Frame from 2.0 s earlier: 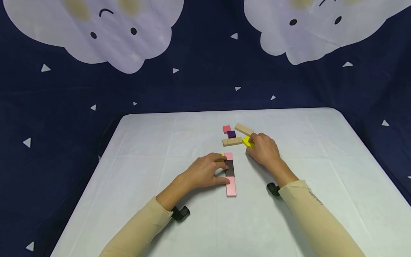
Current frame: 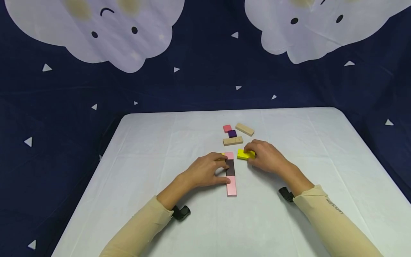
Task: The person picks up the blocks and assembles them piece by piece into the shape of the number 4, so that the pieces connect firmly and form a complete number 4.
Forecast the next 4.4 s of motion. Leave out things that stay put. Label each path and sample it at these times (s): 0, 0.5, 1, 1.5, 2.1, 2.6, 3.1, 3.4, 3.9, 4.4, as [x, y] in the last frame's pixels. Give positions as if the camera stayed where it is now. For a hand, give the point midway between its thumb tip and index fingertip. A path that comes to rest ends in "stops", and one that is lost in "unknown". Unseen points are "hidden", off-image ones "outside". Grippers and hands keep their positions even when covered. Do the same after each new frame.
right hand: [248, 156] [244, 158] [243, 157] [243, 158] [242, 158] [238, 161] [231, 170] [231, 171] [231, 171] [239, 149]

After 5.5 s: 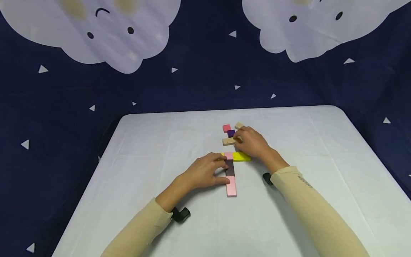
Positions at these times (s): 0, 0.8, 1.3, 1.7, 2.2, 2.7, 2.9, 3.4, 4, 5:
right hand: [236, 141] [236, 141] [236, 144] [236, 144] [234, 145] [232, 146] [231, 146] stops

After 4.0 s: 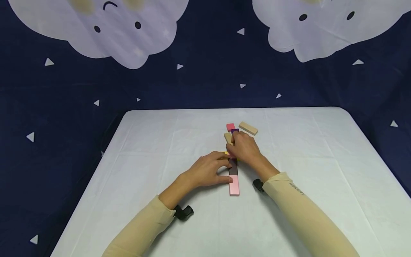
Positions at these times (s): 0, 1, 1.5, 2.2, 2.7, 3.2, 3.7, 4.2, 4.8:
right hand: [232, 144] [232, 146] [233, 145] [232, 148] [231, 164] [230, 168] stops

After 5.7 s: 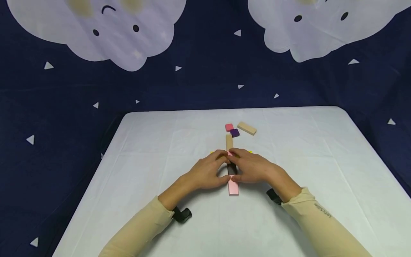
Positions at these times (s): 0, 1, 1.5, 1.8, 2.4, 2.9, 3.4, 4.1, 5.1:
small purple square block: [235, 133] [235, 133] [235, 133] [236, 133] [237, 131] [232, 132] [220, 144] [207, 152] [207, 154]
left hand: [230, 171] [234, 141] [238, 132] [239, 132] [240, 131] [236, 133] [224, 145] [209, 150] [209, 153]

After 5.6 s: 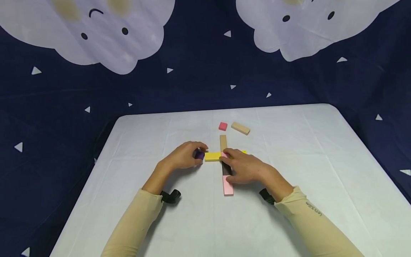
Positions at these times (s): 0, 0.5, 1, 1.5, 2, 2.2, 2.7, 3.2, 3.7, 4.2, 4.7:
plain wooden rectangular block: [241, 128] [241, 128] [241, 128] [241, 128] [241, 128] [241, 128] [240, 129] [238, 130] [234, 125] [222, 127] [210, 134]
left hand: [205, 155] [213, 144] [224, 133] [231, 126] [236, 122] [237, 121] [235, 129] [232, 131] [228, 128] [217, 131] [205, 138]

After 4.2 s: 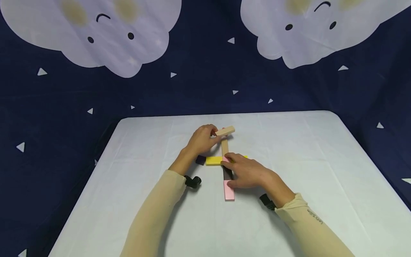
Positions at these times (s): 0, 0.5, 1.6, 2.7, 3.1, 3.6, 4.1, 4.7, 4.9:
plain wooden rectangular block: [225, 131] [212, 138] [209, 143] [209, 145] [208, 145] [208, 146] [208, 144] hidden hidden
left hand: [219, 135] [207, 142] [208, 143] [209, 145] [209, 144] [209, 144] [210, 141] [216, 135] [219, 133]

